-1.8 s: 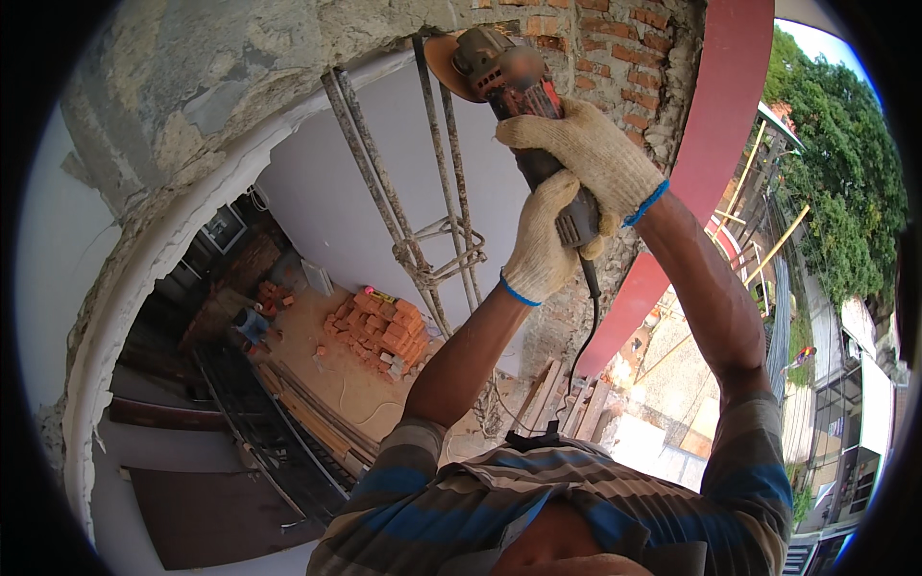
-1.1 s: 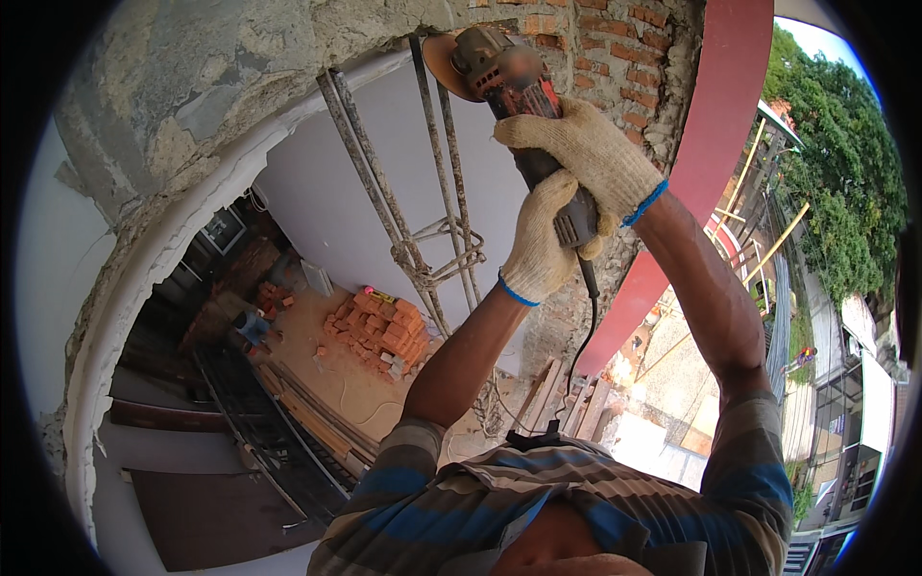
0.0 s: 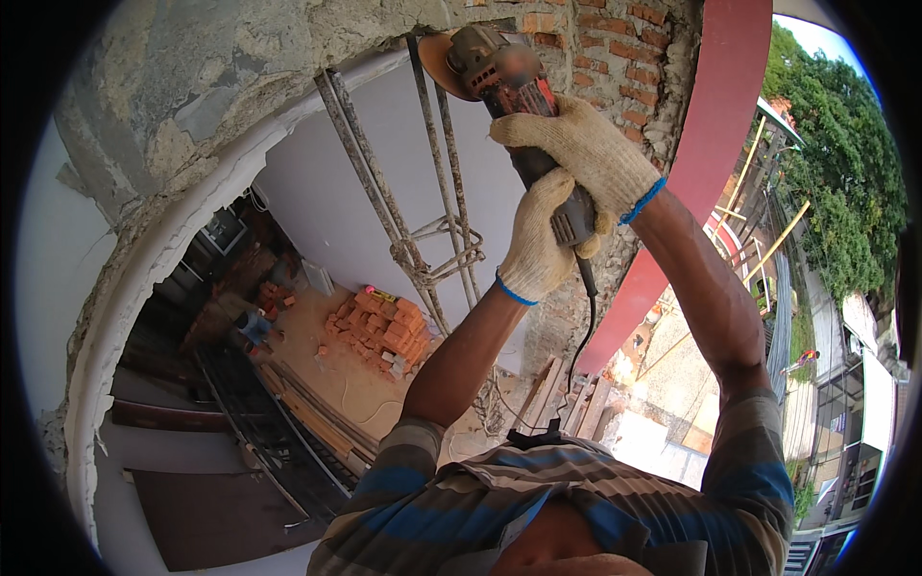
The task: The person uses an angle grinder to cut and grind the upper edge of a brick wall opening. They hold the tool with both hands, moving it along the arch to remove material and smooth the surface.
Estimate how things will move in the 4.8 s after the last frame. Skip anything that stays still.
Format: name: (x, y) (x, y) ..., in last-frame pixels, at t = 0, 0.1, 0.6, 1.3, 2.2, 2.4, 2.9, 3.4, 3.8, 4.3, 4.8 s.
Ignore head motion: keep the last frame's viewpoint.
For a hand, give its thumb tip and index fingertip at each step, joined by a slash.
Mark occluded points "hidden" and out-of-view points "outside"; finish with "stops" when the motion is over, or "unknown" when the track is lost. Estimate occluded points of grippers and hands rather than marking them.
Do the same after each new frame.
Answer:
red and black angle grinder: (526, 118) (526, 118) (525, 118) (526, 118) (526, 117) (527, 117) (525, 117) (523, 120) (527, 146) (563, 223) (564, 260)
left hand: (552, 166)/(593, 188) (551, 166)/(592, 187) (552, 166)/(592, 187) (552, 165)/(592, 187) (550, 163)/(590, 185) (550, 164)/(592, 186) (551, 165)/(592, 188) (548, 168)/(587, 190) (552, 196)/(587, 215) (578, 275)/(595, 284) (571, 304)/(588, 315)
right hand: (502, 147)/(530, 148) (499, 157)/(527, 145) (499, 153)/(526, 147) (502, 145)/(527, 148) (502, 143)/(527, 147) (502, 146)/(527, 148) (501, 152)/(521, 146) (498, 145)/(525, 150) (507, 165)/(523, 167) (554, 235)/(553, 241) (593, 238)/(558, 258)

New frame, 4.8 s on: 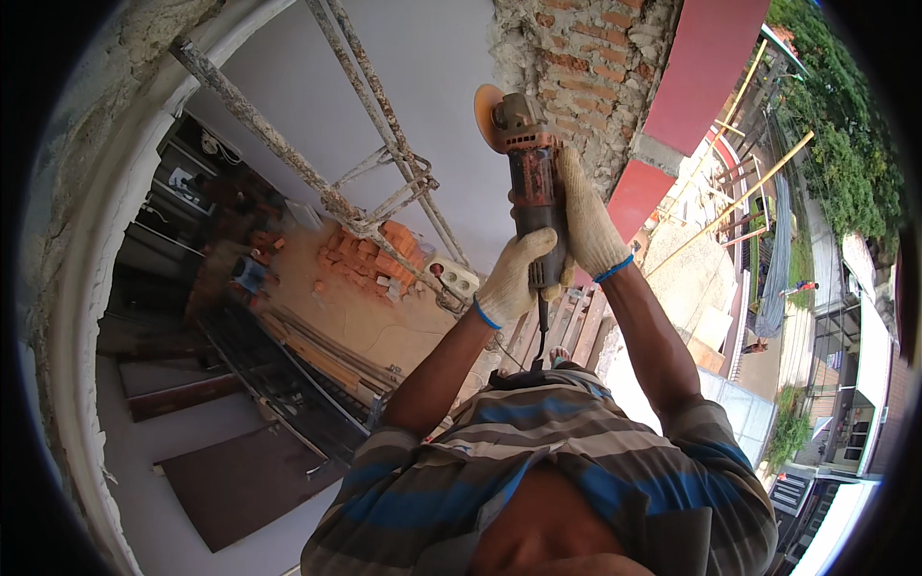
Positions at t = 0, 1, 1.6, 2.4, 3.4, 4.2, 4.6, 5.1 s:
red and black angle grinder: (533, 180) (548, 209) (575, 232) (620, 244) (633, 255) stops
left hand: (544, 231)/(566, 242) (562, 249)/(566, 263) (559, 281)/(545, 288) (404, 263)/(363, 257) (403, 264)/(380, 267) (395, 267)/(377, 257) (394, 263)/(387, 282) (392, 265)/(383, 285)
right hand: (566, 153)/(527, 177) (544, 207)/(533, 218) (583, 219)/(563, 225) (627, 230)/(606, 236) (642, 240)/(619, 245) stops

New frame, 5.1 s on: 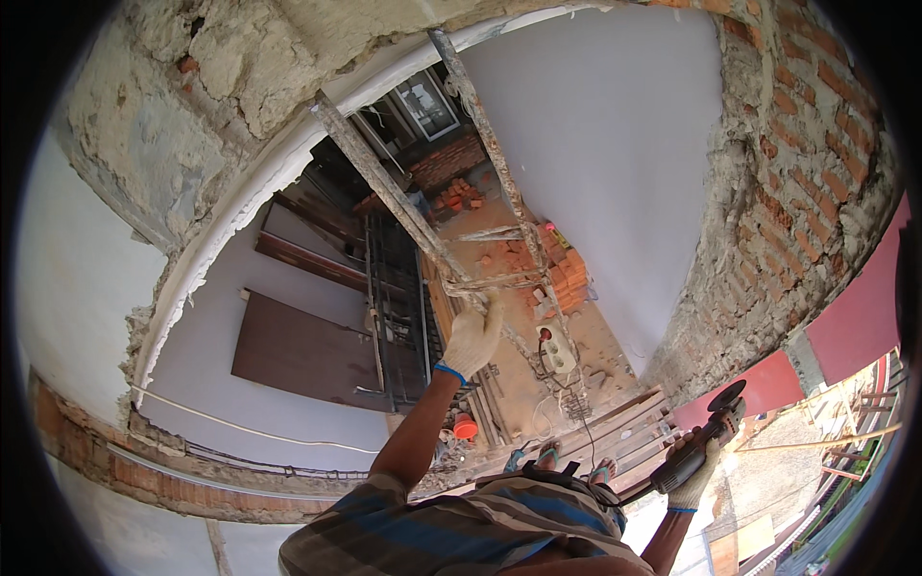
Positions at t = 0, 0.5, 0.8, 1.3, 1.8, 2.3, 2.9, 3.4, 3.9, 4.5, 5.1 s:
red and black angle grinder: (699, 442) (703, 438) (705, 439) (698, 455) (675, 467) (656, 473) (650, 474) (648, 477) (645, 477) (639, 474) (637, 470)
left hand: (501, 311)/(488, 320) (499, 305)/(492, 318) (510, 307)/(496, 312) (525, 307)/(513, 304) (530, 310)/(520, 303) (534, 312)/(525, 307) (537, 310)/(532, 300) (539, 304)/(532, 297) stops
right hand: (716, 439)/(698, 428) (718, 435)/(701, 423) (718, 436)/(702, 425) (712, 453)/(700, 439) (684, 466)/(677, 450) (666, 470)/(659, 458) (659, 477)/(654, 451) (656, 484)/(655, 451) (655, 484)/(653, 453) (646, 481)/(647, 450) (650, 476)/(643, 447)

